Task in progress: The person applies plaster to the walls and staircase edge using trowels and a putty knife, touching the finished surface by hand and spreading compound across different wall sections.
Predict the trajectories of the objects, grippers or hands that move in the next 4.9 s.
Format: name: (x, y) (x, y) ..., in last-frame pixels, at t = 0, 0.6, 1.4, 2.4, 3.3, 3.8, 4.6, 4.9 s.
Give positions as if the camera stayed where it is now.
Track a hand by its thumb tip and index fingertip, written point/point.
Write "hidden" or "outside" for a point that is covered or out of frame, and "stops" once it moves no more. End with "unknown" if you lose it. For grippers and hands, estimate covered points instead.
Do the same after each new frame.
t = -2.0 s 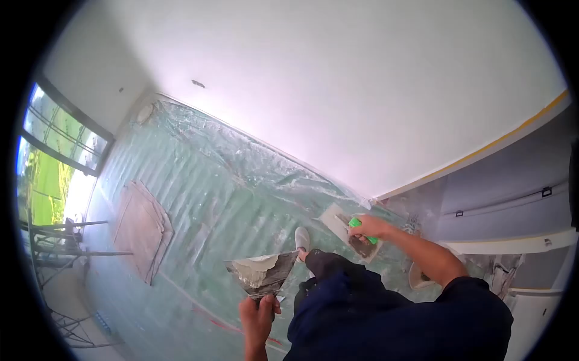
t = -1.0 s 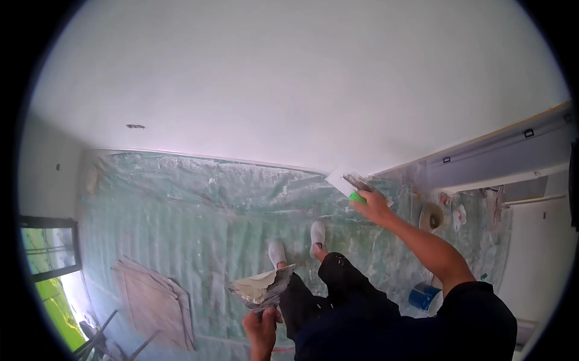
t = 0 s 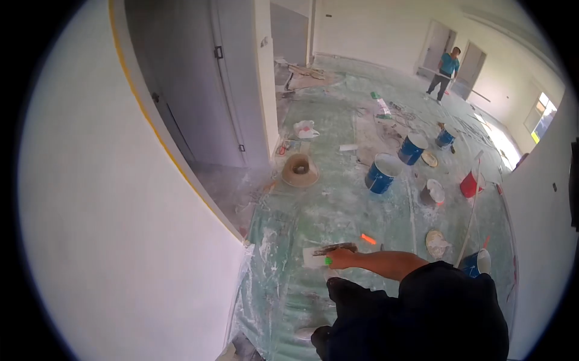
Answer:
green-handled plastering trowel: (297, 271) (386, 205) (397, 155) (370, 96) (347, 53) (355, 71) (343, 61) (336, 59)
black-handled putty knife with plaster: (312, 308) (350, 166) (349, 85) (339, 49) (332, 45) (326, 40) (309, 37) (308, 33)

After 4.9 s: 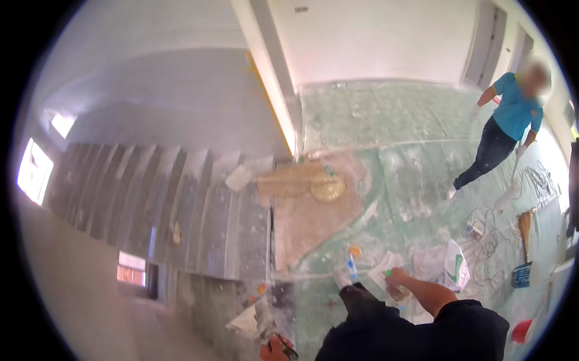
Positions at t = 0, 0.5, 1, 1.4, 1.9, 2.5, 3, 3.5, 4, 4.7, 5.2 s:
green-handled plastering trowel: (388, 282) (253, 90) (251, 191) (250, 196) (234, 166) (226, 127) (218, 118) (214, 97) (206, 94) (203, 98) (205, 75)
black-handled putty knife with plaster: (256, 322) (222, 269) (187, 246) (183, 227) (182, 177) (181, 131) (180, 118) (194, 106) (193, 105) (195, 110) (178, 123)
left hand: (273, 337)/(283, 342) (243, 286)/(251, 293) (195, 259)/(205, 263) (193, 239)/(200, 243) (190, 188)/(194, 188) (188, 137)/(191, 141) (185, 123)/(187, 127) (191, 115)/(189, 118) (189, 114)/(188, 114) (192, 116)/(191, 115) (176, 132)/(177, 134)
right hand: (386, 278)/(392, 280) (260, 90)/(266, 94) (254, 186)/(259, 190) (251, 189)/(253, 195) (234, 160)/(235, 166) (227, 121)/(227, 127) (220, 114)/(220, 118) (218, 90)/(214, 98) (208, 87)/(204, 97) (207, 92)/(203, 98) (207, 75)/(207, 76)

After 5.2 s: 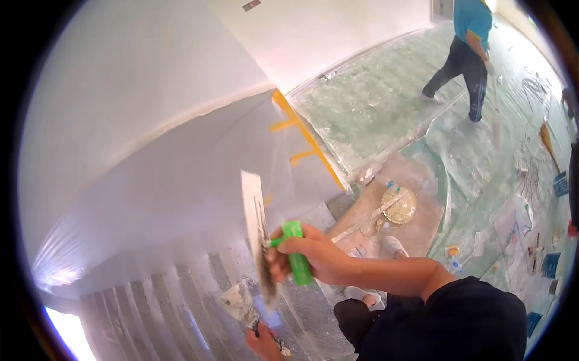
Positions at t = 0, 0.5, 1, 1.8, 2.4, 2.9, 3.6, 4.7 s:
green-handled plastering trowel: (267, 242) (245, 99) (244, 98) (231, 100) (237, 96) (240, 93) (226, 113) (310, 70)
black-handled putty knife with plaster: (243, 306) (259, 300) (263, 292) (259, 296) (262, 289) (267, 287) (262, 295) (304, 242)
left hand: (261, 326)/(263, 325) (287, 320)/(281, 314) (296, 309)/(287, 304) (291, 312)/(283, 307) (293, 304)/(294, 302) (299, 302)/(296, 298) (294, 310)/(297, 308) (320, 260)/(330, 259)
right hand: (278, 244)/(272, 238) (243, 100)/(242, 103) (239, 101)/(240, 105) (229, 101)/(230, 104) (233, 97)/(235, 99) (237, 97)/(238, 99) (230, 116)/(227, 116) (325, 72)/(319, 66)

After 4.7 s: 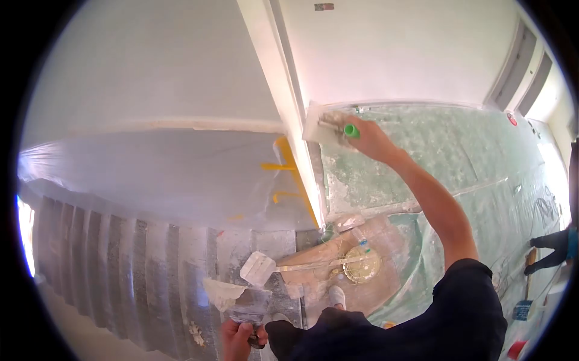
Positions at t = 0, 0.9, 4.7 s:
green-handled plastering trowel: (333, 128) (300, 94) (101, 253)
black-handled putty knife with plaster: (240, 302) (237, 310) (61, 300)
left hand: (246, 324)/(255, 325) (248, 324)/(258, 330) (62, 307)/(65, 308)
right hand: (347, 139)/(345, 128) (317, 95)/(312, 88) (100, 253)/(104, 250)

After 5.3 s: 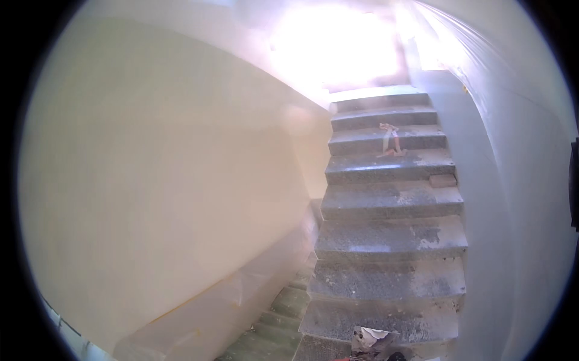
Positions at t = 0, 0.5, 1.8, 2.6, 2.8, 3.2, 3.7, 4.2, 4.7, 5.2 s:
green-handled plastering trowel: hidden hidden hidden (304, 128) (302, 130) (300, 137) (271, 98) (291, 86) (276, 58) (261, 45)
black-handled putty knife with plaster: (371, 341) hidden (272, 160) (269, 126) (269, 128) (256, 134) (254, 87) (277, 82) (255, 87) (257, 87)

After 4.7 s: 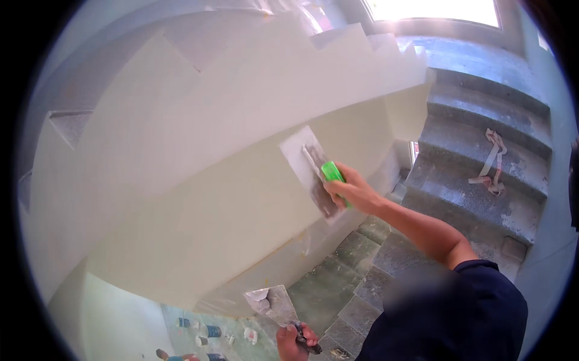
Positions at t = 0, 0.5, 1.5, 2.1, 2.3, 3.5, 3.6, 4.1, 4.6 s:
green-handled plastering trowel: (318, 173) (276, 124) (276, 127) (305, 279) (303, 310) (316, 333) (317, 333) (316, 336) (317, 340)
black-handled putty knife with plaster: (274, 306) (276, 310) (282, 306) (273, 304) (275, 318) (272, 338) (273, 338) (273, 340) (281, 343)
left hand: (285, 323)/(299, 324) (293, 325)/(301, 336) (296, 324)/(305, 331) (300, 317)/(308, 306) (297, 318)/(306, 306) (291, 341)/(301, 330) (292, 340)/(303, 330) (292, 344)/(305, 333) (300, 345)/(308, 336)
right hand: (327, 185)/(327, 186) (280, 118)/(284, 131) (278, 113)/(279, 124) (305, 303)/(293, 293) (310, 303)/(298, 298) (253, 82)/(254, 83) (252, 83)/(253, 83) (253, 88)/(256, 86) (258, 109)/(257, 109)

